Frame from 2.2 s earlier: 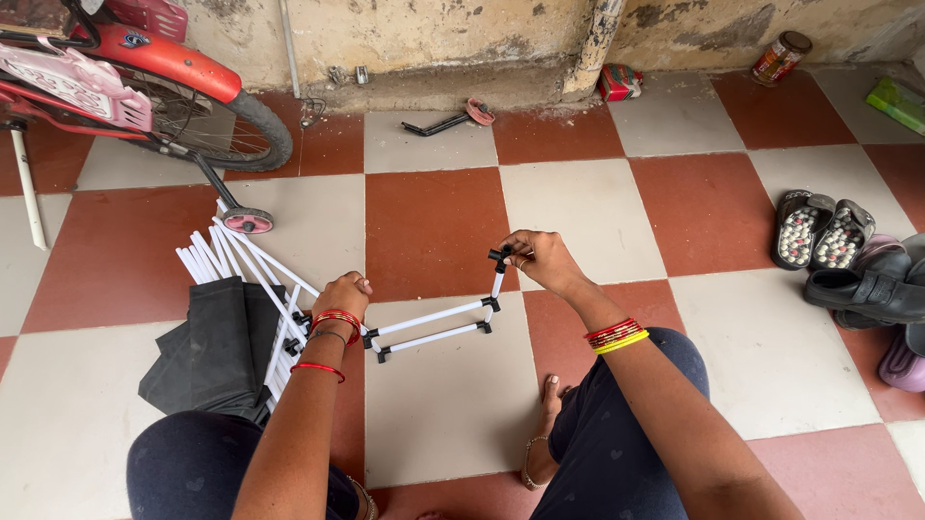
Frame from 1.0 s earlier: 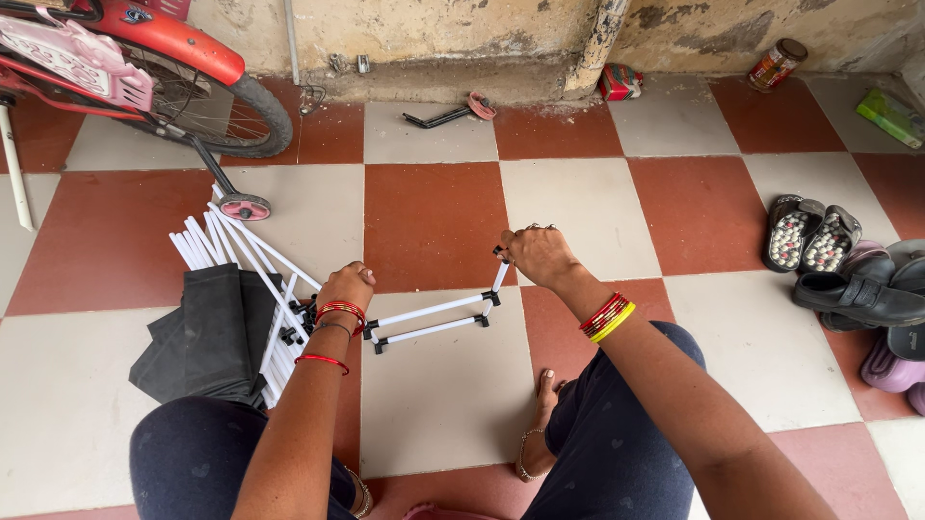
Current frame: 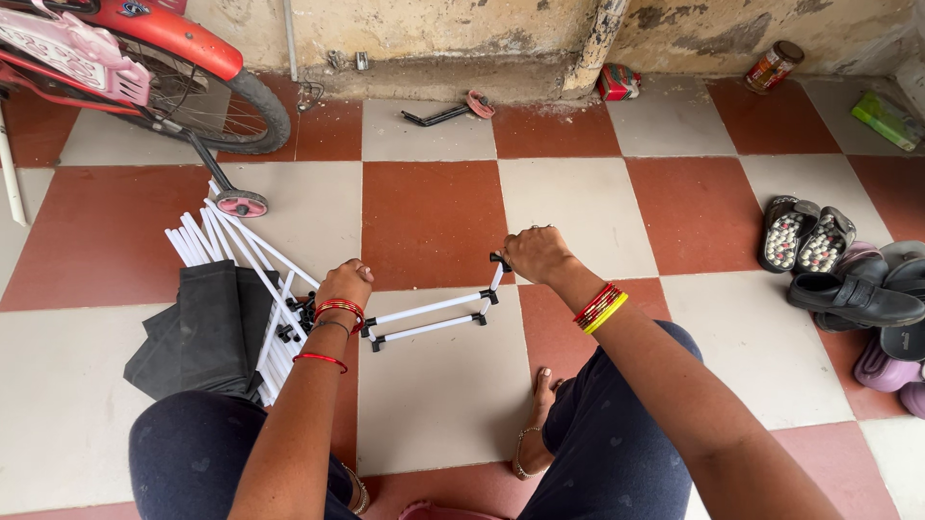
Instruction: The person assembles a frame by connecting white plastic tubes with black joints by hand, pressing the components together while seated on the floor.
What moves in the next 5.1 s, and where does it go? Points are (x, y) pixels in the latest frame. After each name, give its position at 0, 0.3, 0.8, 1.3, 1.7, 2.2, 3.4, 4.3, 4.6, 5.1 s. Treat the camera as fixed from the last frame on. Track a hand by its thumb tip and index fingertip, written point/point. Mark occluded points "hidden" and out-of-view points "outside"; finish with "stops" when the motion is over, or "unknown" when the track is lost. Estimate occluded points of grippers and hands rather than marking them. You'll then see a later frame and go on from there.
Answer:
left hand: (363, 267)/(368, 276) (362, 268)/(368, 279) (362, 269)/(369, 281) (363, 270)/(368, 281) (361, 269)/(369, 279) (364, 271)/(372, 278) (355, 297)/(360, 274) (363, 291)/(368, 273) (366, 291)/(369, 273) (373, 297)/(374, 277)
right hand: (502, 253)/(525, 254) (497, 250)/(531, 266) (501, 253)/(523, 251) (497, 250)/(530, 265) (502, 251)/(523, 250) (500, 249)/(525, 265) (505, 244)/(503, 243) (504, 242)/(523, 222) (445, 297)/(443, 273) (400, 346)/(395, 300)

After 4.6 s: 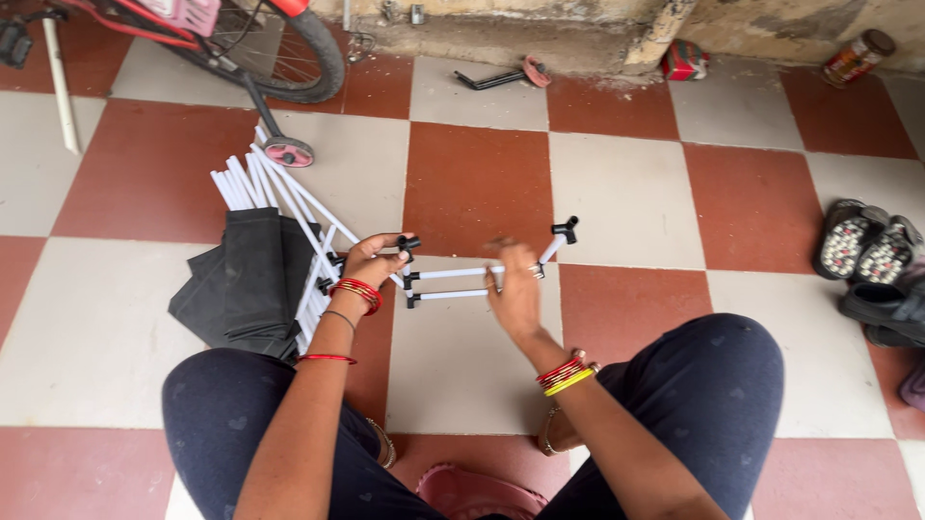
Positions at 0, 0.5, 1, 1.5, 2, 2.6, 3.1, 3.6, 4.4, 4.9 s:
white plastic tube: (317, 270) (317, 270) (317, 270) (317, 270) (317, 270) (312, 262) (315, 261) (319, 267) (303, 279) (407, 139)
left hand: (407, 256)/(411, 237) (413, 262)/(415, 242) (393, 273)/(388, 263) (358, 316)/(357, 319) (310, 321)/(313, 311) (306, 333)/(299, 325) (336, 321)/(316, 321) (326, 320)/(319, 325) (314, 316)/(306, 326) (367, 207)/(374, 209)
right hand: (489, 270)/(490, 246) (430, 314)/(430, 267) (443, 317)/(431, 269) (439, 321)/(430, 266) (435, 315)/(432, 258) (435, 311)/(431, 257) (440, 309)/(429, 256) (440, 313)/(428, 255) (437, 322)/(422, 266) (438, 320)/(424, 266)

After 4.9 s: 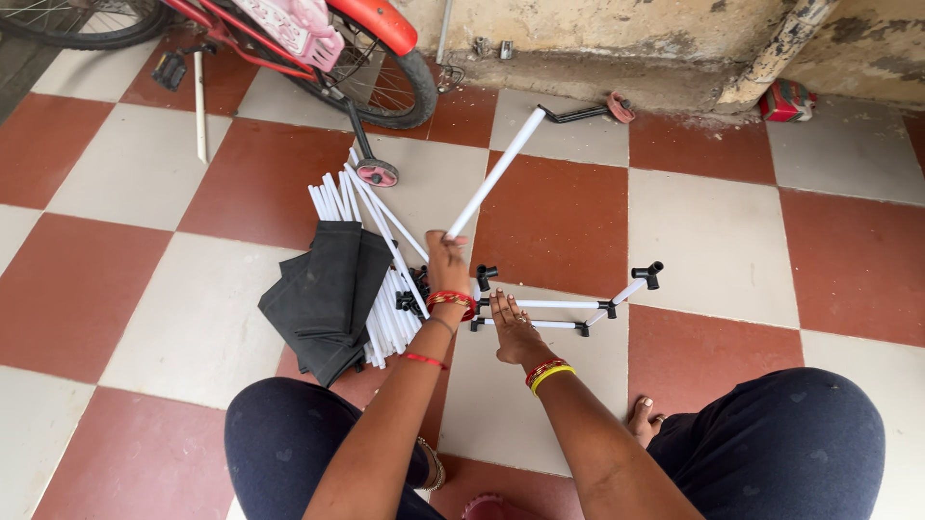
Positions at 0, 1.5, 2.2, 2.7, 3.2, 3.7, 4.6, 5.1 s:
white plastic tube: (491, 176) (552, 240) (547, 266) (542, 274) (544, 273) (545, 273) (538, 271) (534, 270)
left hand: (446, 237)/(452, 239) (483, 232)/(489, 251) (474, 221)/(482, 261) (472, 221)/(481, 259) (472, 224)/(480, 260) (470, 226)/(477, 261) (466, 229)/(473, 261) (463, 229)/(472, 261)
right hand: (503, 352)/(493, 296) (526, 238)/(524, 243) (520, 268)/(516, 272) (518, 271)/(519, 277) (512, 266)/(521, 280) (507, 260)/(521, 280) (630, 262)/(646, 253) (620, 268)/(621, 265)

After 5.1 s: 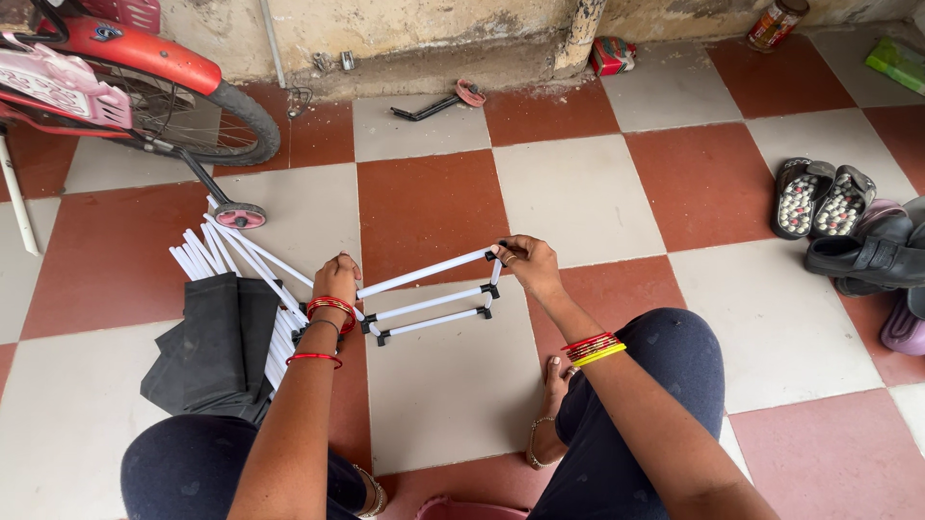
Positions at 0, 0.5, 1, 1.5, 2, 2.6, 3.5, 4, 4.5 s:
left hand: (340, 252)/(359, 281) (341, 253)/(359, 282) (343, 250)/(359, 280) (431, 255)/(420, 246) (461, 257)/(488, 233) (454, 266)/(481, 241) (455, 272)/(475, 251) (462, 264)/(466, 254) (340, 254)/(341, 246)

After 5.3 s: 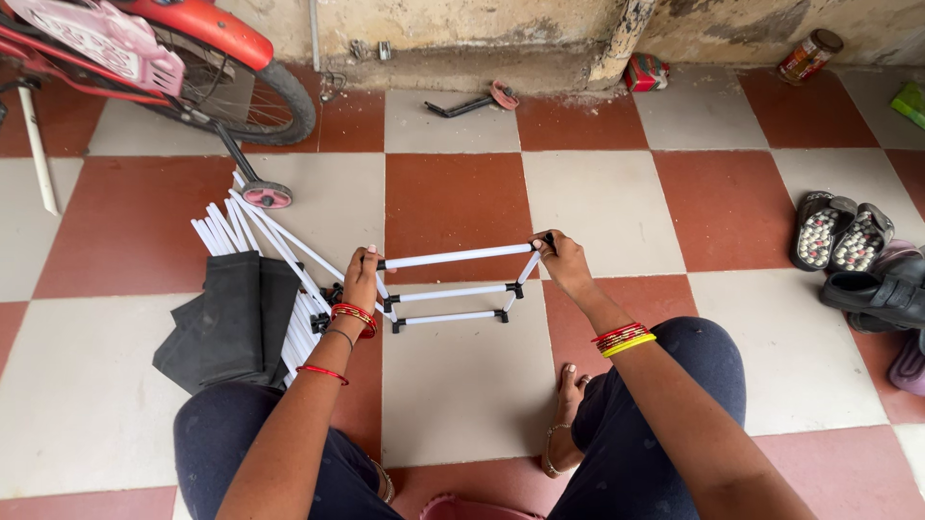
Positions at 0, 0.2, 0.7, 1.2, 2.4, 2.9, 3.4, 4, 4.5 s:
white tube frame with black joints: (452, 292) (450, 292) (453, 293) (459, 288) (459, 262) (440, 246) (444, 238) (435, 233) (425, 226)
white plastic tube: (457, 256) (456, 255) (458, 255) (462, 255) (459, 229) (437, 212) (447, 211) (439, 209) (428, 205)
left hand: (372, 243)/(382, 261) (369, 243)/(379, 260) (373, 249)/(384, 267) (378, 248)/(388, 267) (417, 283)/(412, 268) (423, 277)/(418, 270) (421, 287)/(414, 276) (391, 319)/(395, 313) (359, 350)/(359, 350)
right hand: (538, 242)/(536, 245) (536, 240)/(536, 242) (534, 238)/(532, 237) (542, 237)/(535, 235) (520, 217)/(538, 186) (428, 318)/(410, 265) (426, 300)/(416, 266) (421, 292)/(414, 267) (417, 289)/(410, 265)

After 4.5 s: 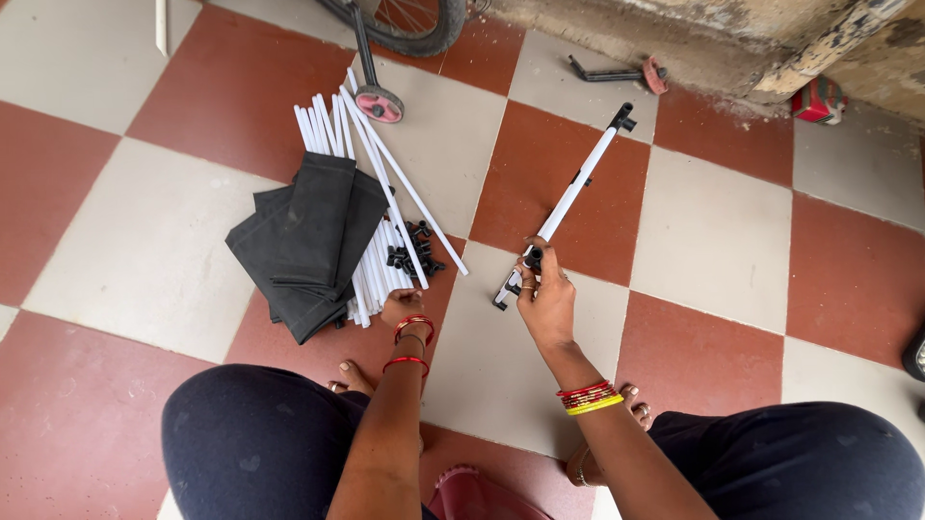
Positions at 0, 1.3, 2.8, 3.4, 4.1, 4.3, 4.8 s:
white tube frame with black joints: (564, 207) (553, 188) (571, 215) (574, 209) (557, 187) (553, 180) (556, 178)
white plastic tube: hidden hidden (407, 228) (396, 233) (383, 225) stops
left hand: (416, 293)/(416, 293) (407, 295)/(388, 302) (413, 299)/(413, 298) (399, 285)/(401, 289) (405, 288)/(402, 287) stops

